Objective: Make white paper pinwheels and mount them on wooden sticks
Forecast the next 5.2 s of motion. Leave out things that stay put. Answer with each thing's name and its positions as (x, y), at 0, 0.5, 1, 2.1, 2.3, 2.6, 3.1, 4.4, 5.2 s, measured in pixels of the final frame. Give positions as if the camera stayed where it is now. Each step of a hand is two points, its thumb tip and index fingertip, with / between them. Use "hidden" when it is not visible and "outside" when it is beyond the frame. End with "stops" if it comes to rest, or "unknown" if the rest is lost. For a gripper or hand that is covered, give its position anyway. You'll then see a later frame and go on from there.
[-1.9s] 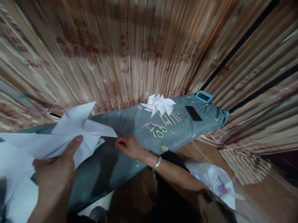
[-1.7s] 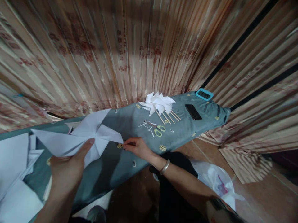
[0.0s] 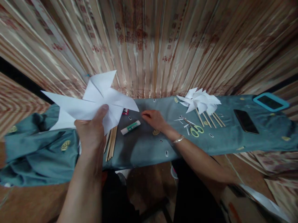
white paper pinwheel: (102, 100) (135, 115) (145, 114) (155, 111) (156, 111) (159, 113) (160, 115) (175, 130) (174, 131)
left hand: (109, 105)/(102, 101) (139, 116)/(132, 115) (148, 115)/(143, 113) (158, 114)/(153, 111) (159, 113)/(154, 110) (162, 114)/(157, 114) (163, 116)/(156, 114) (180, 134)/(177, 131) (180, 137)/(176, 134)
right hand: (143, 117)/(140, 117) (162, 140)/(161, 140) (164, 139)/(162, 141) (167, 138)/(167, 141) (170, 139)/(169, 141) (169, 135)/(168, 137) (169, 139)/(167, 142) (182, 136)/(181, 136) (182, 136)/(182, 136)

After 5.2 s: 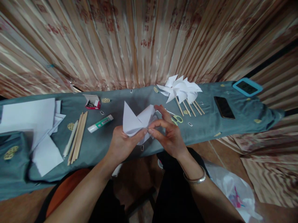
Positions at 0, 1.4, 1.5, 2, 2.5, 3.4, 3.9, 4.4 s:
white paper pinwheel: (141, 125) (143, 127) (142, 127) (142, 127) (140, 126) (136, 127) stops
small metal thumbtack: (149, 129) (145, 130) (145, 131) (145, 130) (143, 128) (139, 130) stops
left hand: (146, 131)/(144, 128) (144, 132)/(141, 129) (144, 132)/(142, 129) (144, 131)/(142, 127) (142, 129)/(140, 127) (139, 130)/(136, 129) stops
right hand: (149, 130)/(149, 130) (145, 132)/(148, 130) (145, 132)/(147, 131) (145, 131)/(149, 133) (143, 129)/(146, 130) (140, 130)/(142, 133) (139, 131)/(141, 134) (138, 130)/(142, 135)

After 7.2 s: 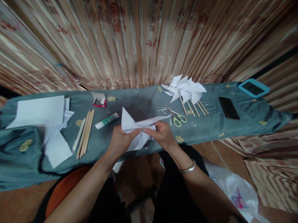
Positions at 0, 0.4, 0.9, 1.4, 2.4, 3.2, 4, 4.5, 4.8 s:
white paper pinwheel: (140, 128) (140, 128) (139, 128) (138, 130) (146, 125) (145, 126) (144, 153) (153, 149) (157, 149)
wooden stick: hidden hidden hidden hidden (87, 134) (90, 133) (132, 132) (143, 149) (141, 159)
small metal thumbtack: (142, 129) (143, 129) (141, 131) (141, 133) (149, 127) (147, 129) hidden hidden hidden
left hand: (142, 130)/(139, 128) (142, 130)/(139, 128) (140, 132)/(138, 128) (140, 134)/(138, 130) (87, 123)/(91, 123) (93, 122)/(93, 123) (132, 140)/(127, 139) (149, 147)/(146, 145) (151, 146)/(146, 155)
right hand: (142, 129)/(143, 128) (144, 130)/(142, 127) (142, 132)/(142, 130) (141, 135)/(141, 131) (150, 127)/(151, 126) (148, 130)/(148, 128) (147, 152)/(142, 151) (165, 143)/(159, 142) (170, 143)/(164, 141)

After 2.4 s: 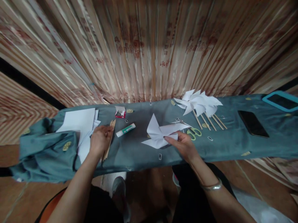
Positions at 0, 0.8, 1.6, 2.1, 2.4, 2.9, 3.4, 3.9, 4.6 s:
white paper pinwheel: (162, 135) (160, 136) (161, 160) (169, 157) (173, 159) (175, 161) (176, 162) (170, 149) (156, 138)
wooden stick: (110, 140) (112, 139) (149, 141) (160, 157) (158, 166) (162, 165) (162, 165) hidden hidden
small metal thumbtack: (164, 138) (162, 139) hidden hidden hidden hidden hidden (176, 148) (158, 139)
left hand: (111, 131)/(113, 130) (115, 129)/(114, 131) (150, 148)/(145, 147) (165, 156)/(162, 154) (167, 155)/(162, 163) (169, 156)/(165, 162) (170, 156)/(164, 164) (164, 155)/(163, 156) (148, 154)/(148, 157)
right hand: (165, 138)/(165, 137) (163, 140)/(163, 139) (164, 160)/(160, 159) (181, 154)/(175, 151) (185, 153)/(180, 152) (189, 154)/(181, 153) (189, 157)/(181, 154) (178, 148)/(176, 147) (158, 139)/(159, 140)

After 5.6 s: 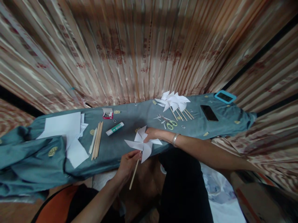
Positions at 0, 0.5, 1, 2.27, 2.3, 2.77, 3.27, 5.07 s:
wooden stick: (136, 168) (141, 170) (140, 170) (141, 170) (140, 170) (139, 170) (140, 171) (148, 168)
left hand: (144, 153)/(143, 152) (145, 158)/(144, 156) (145, 158)/(144, 156) (147, 158)/(145, 154) (146, 158)/(145, 154) (146, 158)/(144, 155) (146, 159)/(145, 155) (150, 155)/(149, 157)

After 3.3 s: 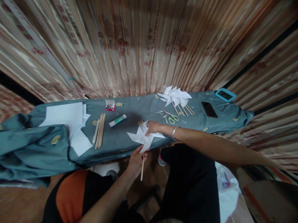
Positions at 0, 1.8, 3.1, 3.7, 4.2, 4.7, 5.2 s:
white paper pinwheel: (144, 136) (145, 135) (146, 136) (145, 136) (146, 136) (146, 136) (144, 121)
wooden stick: (143, 160) (150, 158) (150, 158) (151, 158) (153, 158) (153, 158) (148, 144)
left hand: (148, 150)/(147, 146) (152, 146)/(151, 148) (151, 146)/(151, 148) (153, 147)/(153, 148) (154, 146)/(153, 149) (152, 146)/(153, 148) (150, 133)/(149, 136)

